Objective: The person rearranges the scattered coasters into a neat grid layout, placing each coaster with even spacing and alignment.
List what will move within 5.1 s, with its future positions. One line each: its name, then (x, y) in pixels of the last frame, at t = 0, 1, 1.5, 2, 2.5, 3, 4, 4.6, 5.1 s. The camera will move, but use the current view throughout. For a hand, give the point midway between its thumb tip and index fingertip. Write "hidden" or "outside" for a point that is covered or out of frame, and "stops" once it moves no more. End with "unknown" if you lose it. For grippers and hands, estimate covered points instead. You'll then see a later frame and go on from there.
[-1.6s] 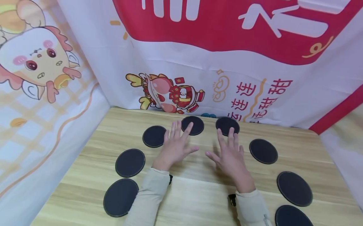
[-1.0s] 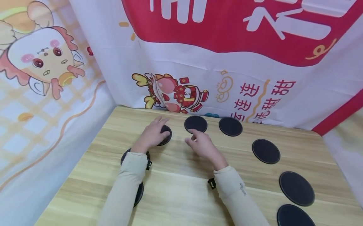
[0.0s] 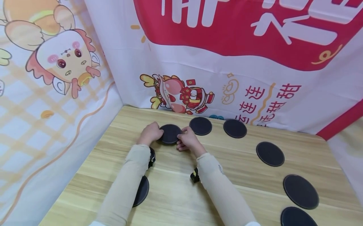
black round coaster: (169, 134) (179, 138) stops
black round coaster: (200, 126) (200, 126) (200, 126) (201, 126) (202, 125) (202, 121) (205, 127) (204, 141) (203, 142)
left hand: (158, 130) (168, 133) (172, 128) (191, 121) (191, 120) (190, 121) (195, 123) (194, 137) (194, 138)
right hand: (177, 133) (186, 137) (194, 133) (209, 125) (207, 125) (208, 120) (211, 124) (209, 138) (209, 139)

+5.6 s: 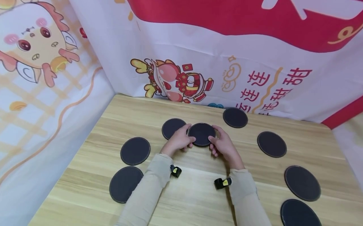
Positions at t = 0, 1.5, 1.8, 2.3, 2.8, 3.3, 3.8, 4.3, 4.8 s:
black round coaster: (235, 117) (236, 117) (235, 121) (234, 126) (235, 123) (233, 133) (230, 136) (231, 137) (229, 139)
left hand: (191, 131) (193, 129) (198, 129) (225, 122) (222, 119) (221, 128) (219, 131) (215, 130) (210, 131)
right hand: (207, 131) (228, 128) (230, 131) (243, 131) (244, 126) (240, 131) (237, 134) stops

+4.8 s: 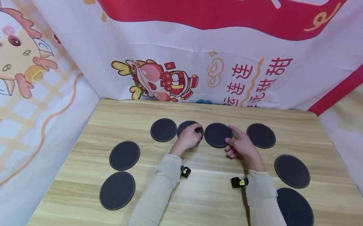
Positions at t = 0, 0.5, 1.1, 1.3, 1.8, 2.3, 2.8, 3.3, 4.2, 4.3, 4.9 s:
black round coaster: (261, 136) (261, 136) (261, 136) (261, 136) (261, 135) (259, 136) (256, 136) (249, 131) (247, 134) stops
left hand: (199, 128) (201, 131) (202, 132) (202, 132) (204, 130) (246, 136) (241, 135) (238, 133) (225, 134) stops
right hand: (224, 132) (224, 132) (225, 132) (228, 131) (257, 135) (268, 136) (266, 136) (259, 131) (255, 134) stops

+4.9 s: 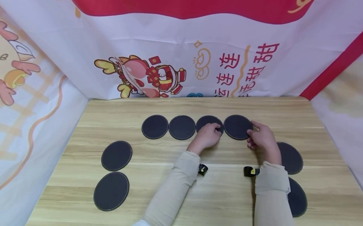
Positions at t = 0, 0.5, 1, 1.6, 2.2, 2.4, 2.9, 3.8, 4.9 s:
dark green round coaster: (292, 197) (292, 197) (292, 197) (292, 197) (292, 197) (292, 197) (292, 197) hidden (237, 162)
left hand: (217, 128) (218, 128) (218, 128) (218, 128) (219, 128) (219, 128) (220, 129) (244, 169) (219, 156)

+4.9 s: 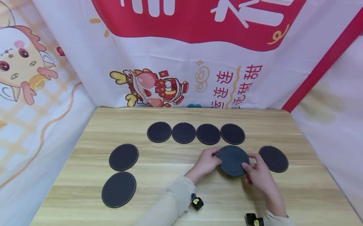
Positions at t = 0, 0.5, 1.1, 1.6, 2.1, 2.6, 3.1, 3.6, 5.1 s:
dark green round coaster: (233, 160) (199, 148) (166, 147) (159, 156) (154, 156) (154, 158) stops
dark gray round coaster: (124, 157) (124, 157) (124, 157) (124, 157) (124, 157) (124, 157) (124, 157) (124, 154) (142, 143)
left hand: (218, 154) (186, 145) (155, 143) (148, 154) (142, 156) (141, 156) (141, 155) (122, 146) (131, 135)
right hand: (241, 159) (205, 144) (171, 142) (165, 151) (170, 151) (166, 155) (166, 155) (165, 154) (159, 143)

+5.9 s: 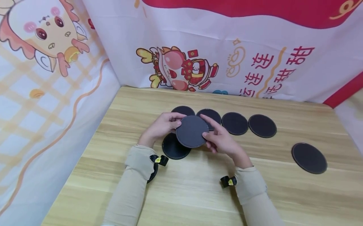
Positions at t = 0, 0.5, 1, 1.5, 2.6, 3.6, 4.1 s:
dark gray round coaster: (192, 131) (202, 124) (206, 132) (208, 137) (207, 147) (207, 152) (208, 152)
left hand: (181, 119) (189, 119) (194, 126) (197, 131) (194, 134) stops
right hand: (199, 124) (209, 119) (213, 127) (215, 132) (214, 140) (216, 143) (225, 140)

